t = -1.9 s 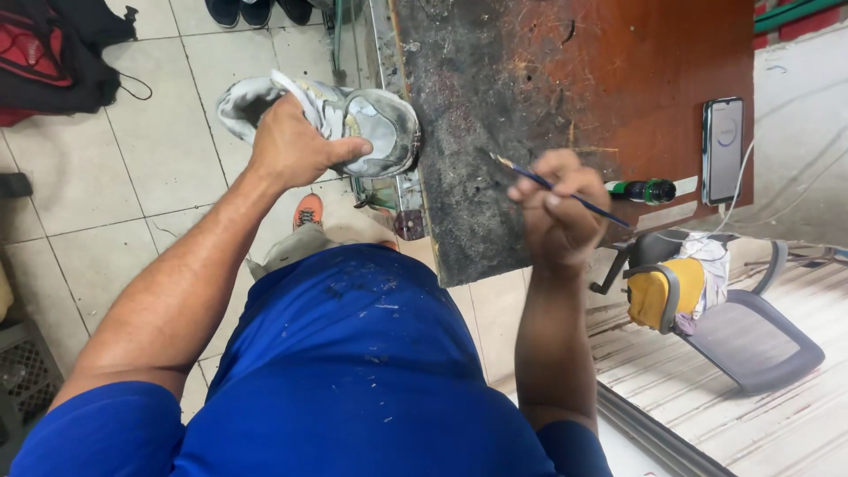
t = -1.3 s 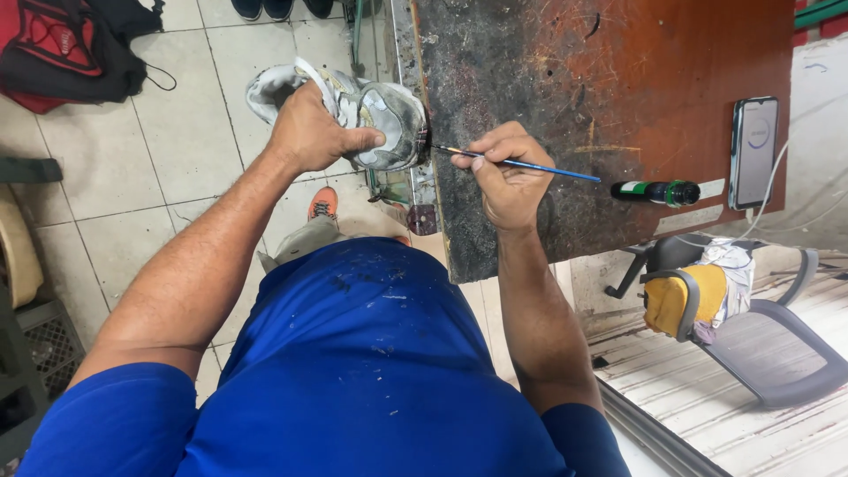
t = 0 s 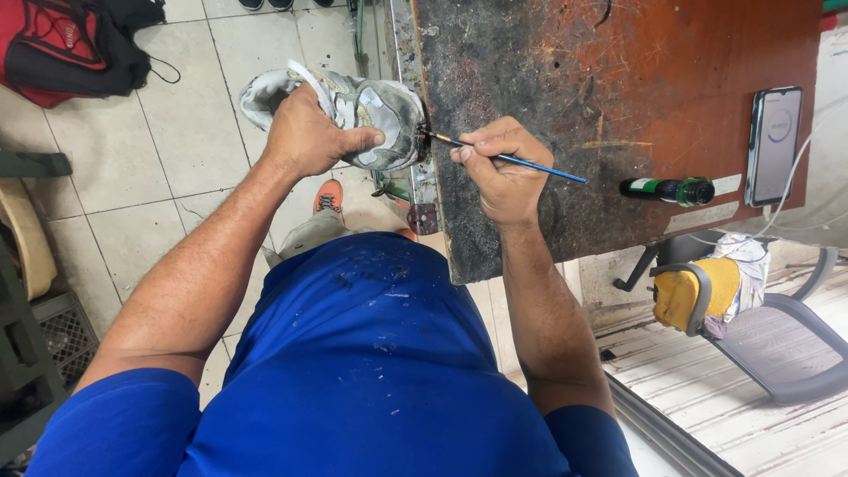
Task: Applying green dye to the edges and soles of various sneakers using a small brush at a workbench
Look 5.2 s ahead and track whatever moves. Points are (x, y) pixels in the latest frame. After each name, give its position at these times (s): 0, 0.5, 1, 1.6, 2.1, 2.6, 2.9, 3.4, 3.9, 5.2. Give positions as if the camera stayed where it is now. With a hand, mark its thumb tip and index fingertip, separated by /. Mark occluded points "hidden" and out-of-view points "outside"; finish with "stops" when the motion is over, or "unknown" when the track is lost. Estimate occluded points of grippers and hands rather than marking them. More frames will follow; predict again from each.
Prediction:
thin blue paintbrush: (509, 158) (508, 164) (507, 166) (508, 157) (508, 159) (506, 159) (504, 160) (507, 166) (505, 168) (498, 186)
left hand: (382, 138)/(348, 103) (380, 137)/(332, 109) (379, 136)/(328, 108) (380, 136)/(324, 109) (380, 136)/(326, 113) (380, 136)/(327, 110) (381, 136)/(327, 107) (381, 136)/(331, 108) (381, 136)/(331, 109) (381, 135)/(323, 106)
right hand: (464, 145)/(478, 153) (462, 149)/(477, 159) (460, 151)/(475, 163) (467, 140)/(480, 148) (466, 145)/(479, 153) (467, 140)/(481, 149) (465, 141)/(478, 150) (465, 147)/(478, 157) (462, 150)/(475, 160) (459, 164)/(467, 178)

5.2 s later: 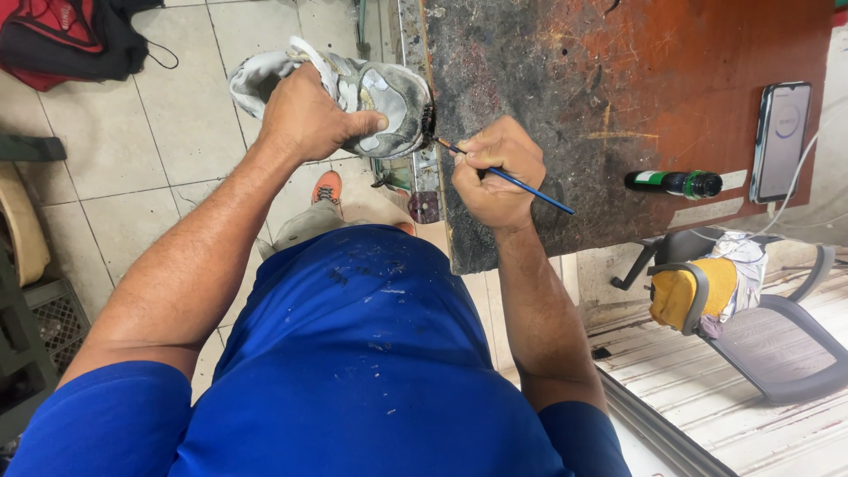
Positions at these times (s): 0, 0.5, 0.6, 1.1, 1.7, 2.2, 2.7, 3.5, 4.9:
white and gray sneaker with green heel: (335, 101) (337, 100) (336, 100) (331, 91) (324, 88) (325, 88) (324, 88) (322, 91) (332, 102)
thin blue paintbrush: (504, 175) (506, 159) (507, 160) (518, 155) (527, 164) (525, 162) (520, 165) (519, 166) (513, 156)
left hand: (384, 122)/(325, 91) (384, 123)/(329, 97) (383, 122)/(330, 98) (387, 122)/(327, 95) (385, 129)/(332, 106) (385, 129)/(335, 100) (384, 128)/(330, 115) (381, 128)/(314, 131) (383, 122)/(341, 104)
right hand: (463, 152)/(471, 166) (465, 134)/(481, 149) (465, 134)/(481, 148) (477, 136)/(493, 148) (486, 145)/(502, 149) (482, 144)/(498, 151) (477, 146)/(493, 154) (479, 144)/(494, 152) (473, 133)/(486, 143)

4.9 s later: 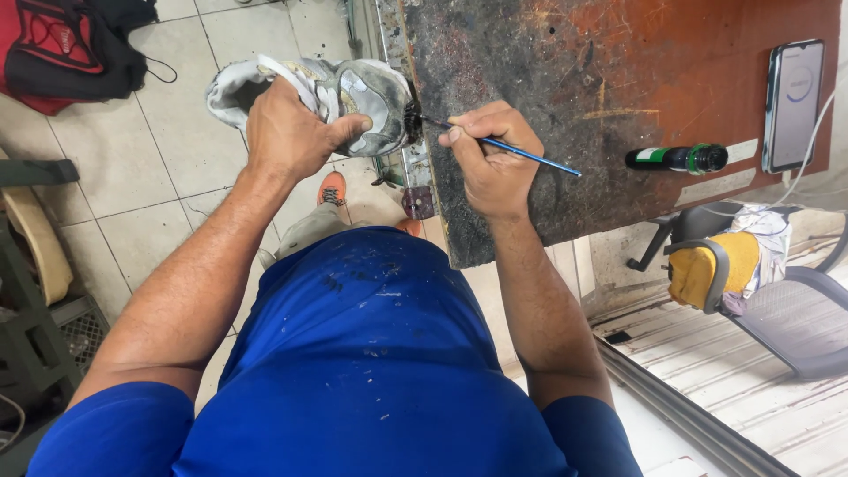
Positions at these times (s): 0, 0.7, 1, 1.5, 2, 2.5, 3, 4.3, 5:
left hand: (368, 120)/(326, 105) (369, 121)/(326, 88) (368, 121)/(314, 94) (367, 122)/(307, 105) (368, 121)/(304, 103) (368, 122)/(305, 106) (370, 123)/(308, 114) (370, 122)/(304, 108) (370, 120)/(303, 103)
right hand: (457, 125)/(471, 134) (453, 127)/(466, 136) (453, 129)/(464, 141) (448, 132)/(461, 142) (454, 126)/(465, 136) (449, 132)/(461, 147) (449, 132)/(461, 145) (447, 133)/(458, 146) (441, 133)/(460, 145)

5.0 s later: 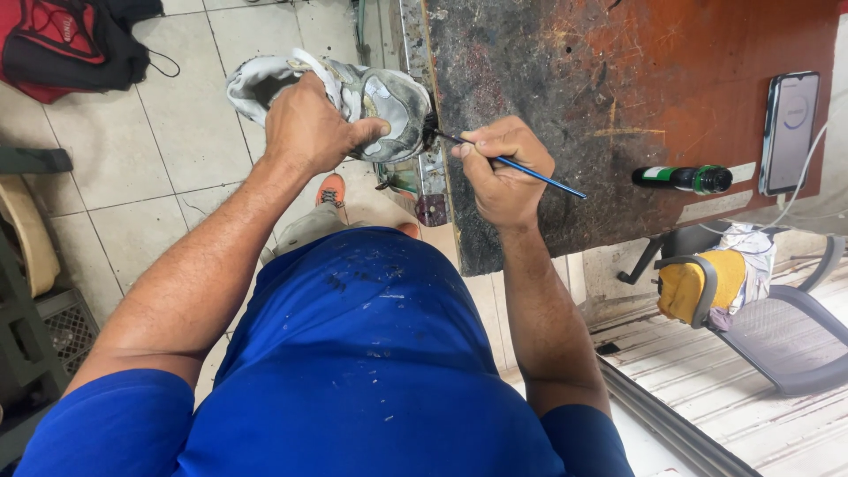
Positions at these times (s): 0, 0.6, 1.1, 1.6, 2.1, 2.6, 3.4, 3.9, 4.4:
white and gray sneaker with green heel: (334, 105) (333, 104) (334, 104) (339, 104) (352, 127) (357, 132) (350, 126) (348, 126) (343, 123)
thin blue paintbrush: (509, 163) (509, 164) (508, 161) (509, 164) (523, 152) (484, 150) stops
left hand: (387, 125)/(321, 106) (387, 126)/(320, 106) (387, 126)/(320, 103) (387, 126)/(328, 105) (378, 141)/(351, 121) (389, 141)/(362, 121) (388, 138)/(355, 119) (386, 137)/(353, 109) (386, 135)/(333, 114)
right hand: (461, 141)/(479, 154) (462, 140)/(478, 154) (460, 138)/(480, 149) (471, 144)/(482, 155) (477, 140)/(499, 148) (437, 135)/(447, 146) stops

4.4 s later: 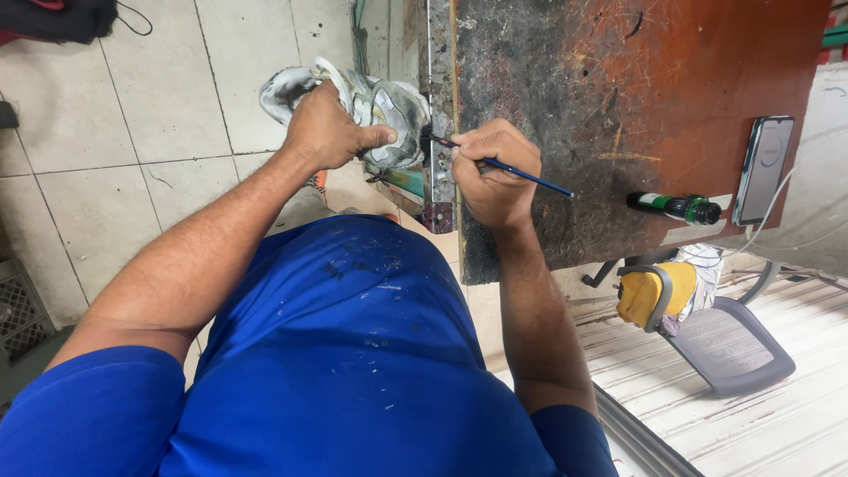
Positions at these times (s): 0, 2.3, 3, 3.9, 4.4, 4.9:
white and gray sneaker with green heel: (348, 115) (706, 21) stops
white and gray sneaker: hidden outside (409, 122) (397, 125) (378, 132) (369, 124)
thin blue paintbrush: (502, 166) (786, 345) (746, 227) (800, 254) (830, 268) (580, 189)
left hand: (394, 134)/(339, 105) outside (442, 193)/(479, 75) (444, 194)/(456, 72) (426, 193)/(441, 77) (404, 152)/(443, 82)
right hand: (459, 142)/(465, 154) (772, 331)/(773, 337) (728, 226)/(725, 223) (797, 252)/(809, 253) (847, 324)/(846, 313) (542, 188)/(564, 190)

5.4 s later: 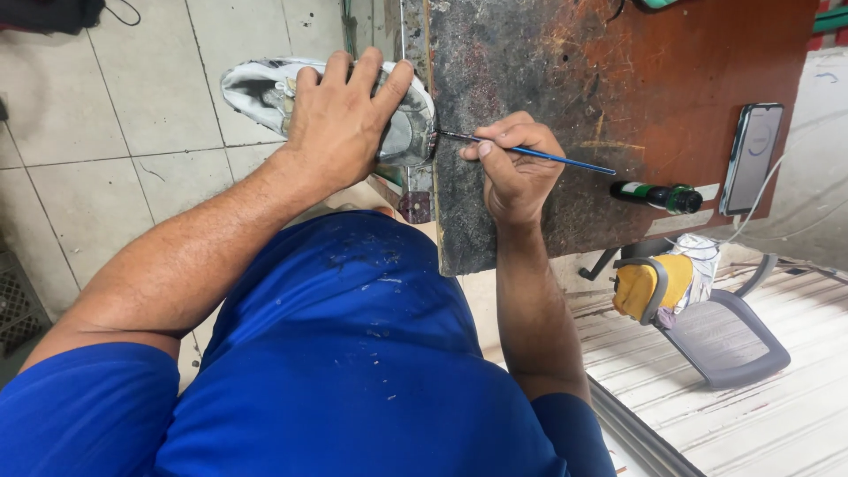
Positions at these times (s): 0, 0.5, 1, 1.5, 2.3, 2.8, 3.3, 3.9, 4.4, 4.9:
white and gray sneaker: (331, 109) (332, 109) (333, 109) (330, 116) (322, 124) (319, 120) (316, 117) (314, 116) (319, 115) (323, 110)
left hand: (367, 122)/(404, 65) (369, 120)/(404, 65) (371, 120)/(405, 64) (365, 132)/(398, 66) (362, 144)/(387, 71) (363, 125)/(387, 70) stops
right hand: (481, 142)/(497, 142) (481, 136)/(496, 138) (476, 142)/(494, 144) (474, 144)/(490, 150) (463, 145)/(475, 154) (462, 143)/(474, 153) (464, 141)/(476, 149) (462, 148)/(474, 156) (465, 140)/(478, 148) (463, 132)/(473, 140)

